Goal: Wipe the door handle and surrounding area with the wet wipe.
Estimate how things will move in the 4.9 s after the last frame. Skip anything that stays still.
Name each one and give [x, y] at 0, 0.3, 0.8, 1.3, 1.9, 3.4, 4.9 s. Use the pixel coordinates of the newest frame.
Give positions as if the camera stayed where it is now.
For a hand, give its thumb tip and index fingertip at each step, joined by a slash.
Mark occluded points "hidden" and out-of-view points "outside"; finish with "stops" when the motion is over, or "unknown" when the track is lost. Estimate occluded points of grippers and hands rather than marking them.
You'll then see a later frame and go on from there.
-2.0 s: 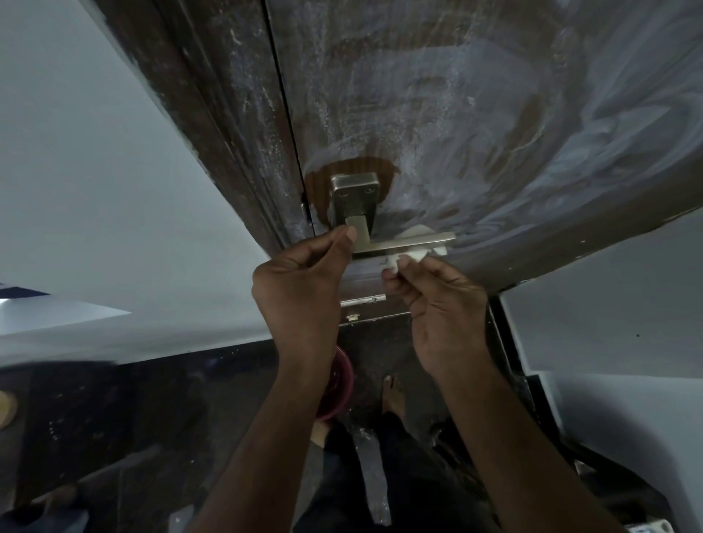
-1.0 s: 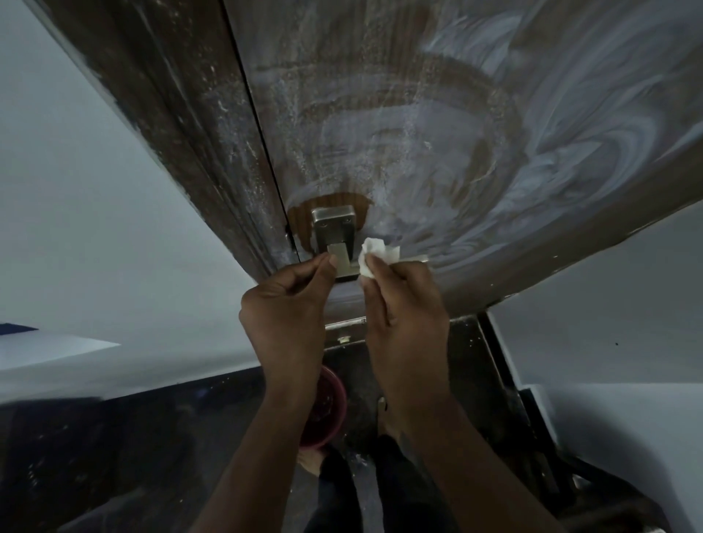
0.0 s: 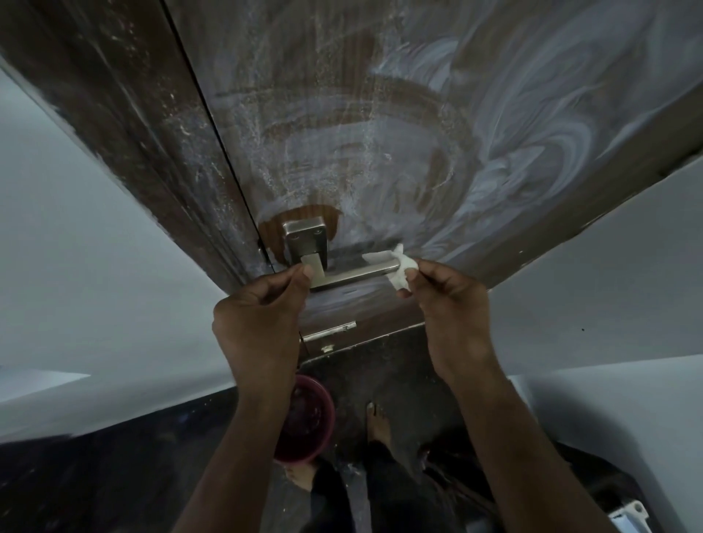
white wet wipe: [400, 269] [400, 267] [393, 262] [345, 274] [303, 247] [335, 259] hidden
left hand: [303, 267]/[294, 260] [304, 269]/[296, 261] [303, 268]/[295, 260] [304, 269]/[296, 261] [303, 268]/[300, 260] [306, 278]/[300, 266] [232, 285]/[221, 269]
right hand: [407, 274]/[403, 256] [410, 271]/[406, 252] [407, 265]/[398, 247] [364, 281]/[332, 275] [308, 250]/[310, 238] [336, 269]/[337, 257] [261, 286]/[258, 278]

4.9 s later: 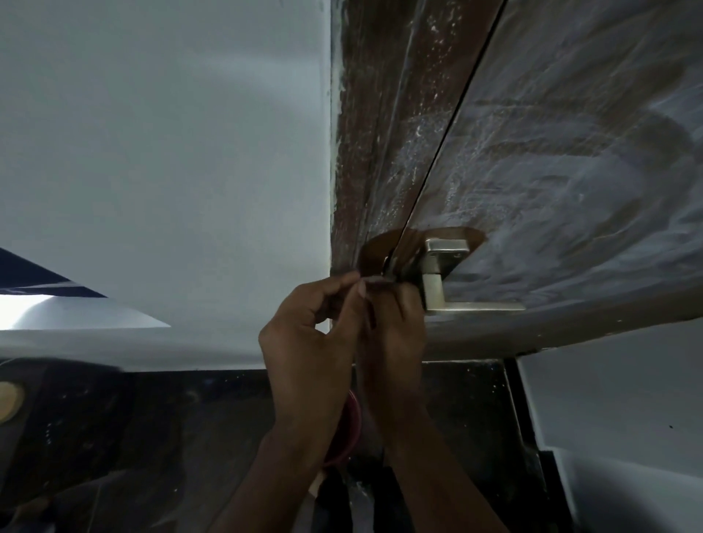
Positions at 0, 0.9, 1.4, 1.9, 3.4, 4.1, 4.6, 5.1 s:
white wet wipe: hidden [378, 244] [429, 179] [493, 208] [514, 159] [484, 157] [644, 182] [604, 182]
left hand: [362, 288]/[358, 270] [355, 283]/[356, 267] [352, 279]/[359, 265] [375, 277]/[371, 257] [418, 278]/[417, 247] [440, 273]/[446, 249] [451, 262]/[450, 236] [445, 252]/[444, 234]
right hand: [372, 293]/[368, 284] [378, 258]/[381, 246] [440, 200]/[447, 185] [499, 222]/[509, 215] [551, 160]/[563, 134] [533, 167]/[549, 142] [658, 197]/[690, 184] [613, 202]/[622, 193]

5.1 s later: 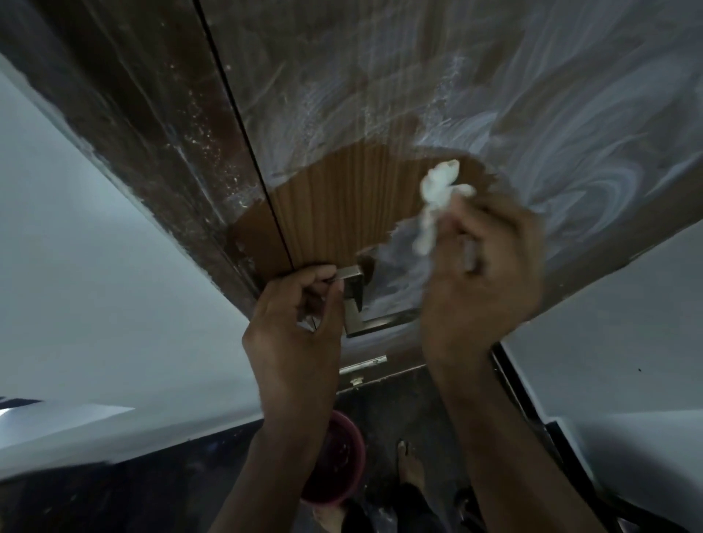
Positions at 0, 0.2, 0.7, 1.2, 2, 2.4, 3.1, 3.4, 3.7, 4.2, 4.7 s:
white wet wipe: [438, 194] [315, 229] [357, 259] [432, 249] [363, 252] [399, 258] [478, 260] [478, 227] [459, 292] [440, 304] [438, 296]
left hand: [336, 282]/[328, 267] [335, 284]/[330, 267] [341, 276]/[323, 281] [336, 286]/[333, 273] [350, 283]/[348, 273] [352, 286]/[347, 277] [354, 280]/[352, 269] [354, 278]/[348, 267] [363, 287]/[361, 276] [360, 281]/[358, 269] [353, 277]/[353, 267]
right hand: [449, 210]/[455, 200] [359, 236]/[354, 222] [378, 268]/[382, 257] [435, 260]/[449, 252] [369, 273]/[377, 266] [385, 269]/[397, 265] [472, 268]/[481, 261] [475, 246]/[488, 235] [452, 300]/[454, 294] [429, 309]/[432, 307] [423, 304]/[432, 300]

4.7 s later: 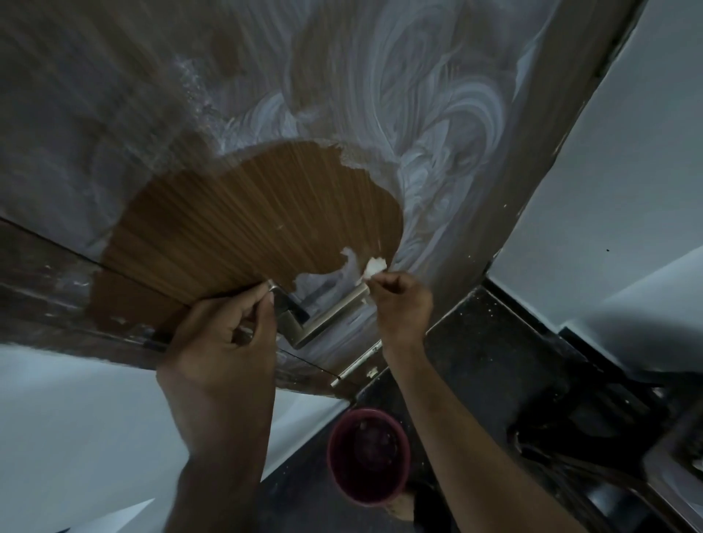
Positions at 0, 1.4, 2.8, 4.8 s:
white wet wipe: [373, 270] [252, 233] [310, 283] [330, 295]
left hand: [260, 296]/[258, 285] [254, 306]/[248, 296] [256, 310]/[248, 308] unknown
right hand: [365, 283]/[369, 276] [272, 245]/[273, 239] [310, 288]/[324, 279] [324, 304]/[331, 295]

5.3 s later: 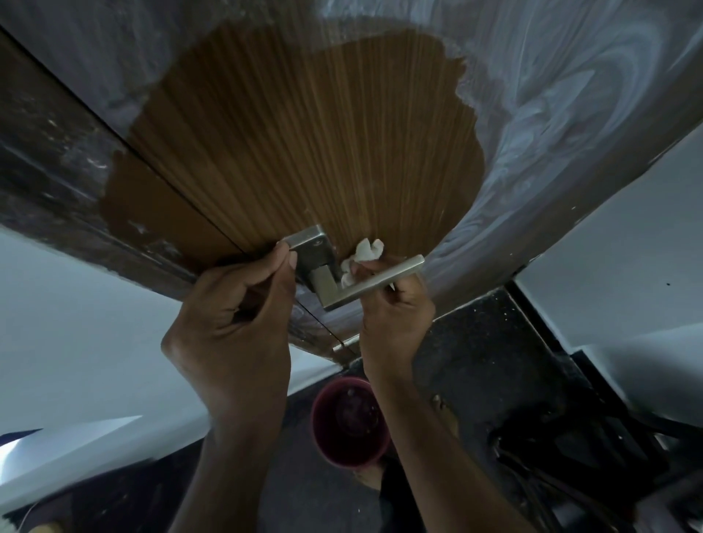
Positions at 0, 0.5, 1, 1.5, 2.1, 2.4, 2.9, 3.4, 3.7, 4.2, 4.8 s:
white wet wipe: [392, 259] [407, 258] [350, 282] [295, 311] [277, 293] [275, 295] [291, 301] [306, 310] [303, 308] [320, 308] [336, 303]

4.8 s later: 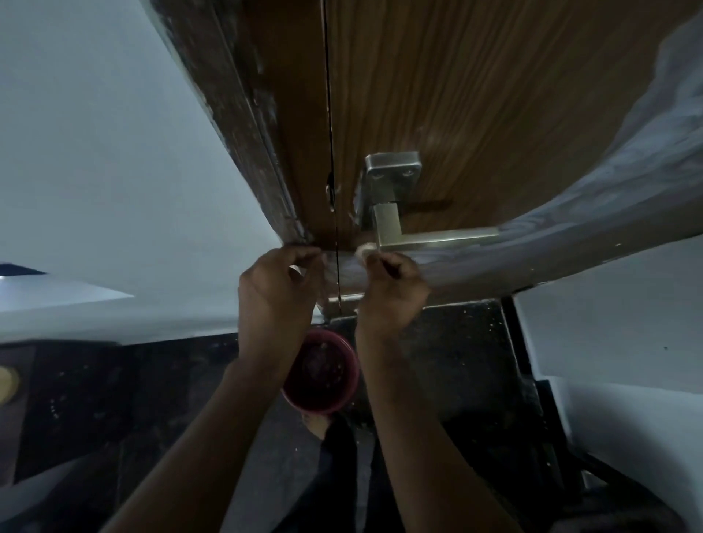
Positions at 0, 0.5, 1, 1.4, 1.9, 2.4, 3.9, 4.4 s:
white wet wipe: [367, 252] [406, 257] [482, 235] [490, 235] [571, 188] [598, 172] outside outside
left hand: [318, 256]/[322, 247] [331, 264]/[337, 261] [380, 264]/[379, 265] [414, 263]/[417, 263] [479, 273]/[489, 252] [510, 265]/[513, 252] [355, 132]/[380, 177] [322, 157]/[327, 218]
right hand: [365, 255]/[373, 254] [411, 260]/[418, 256] [469, 245]/[480, 238] [481, 241]/[495, 234] [567, 196]/[580, 190] [594, 179]/[615, 168] outside outside

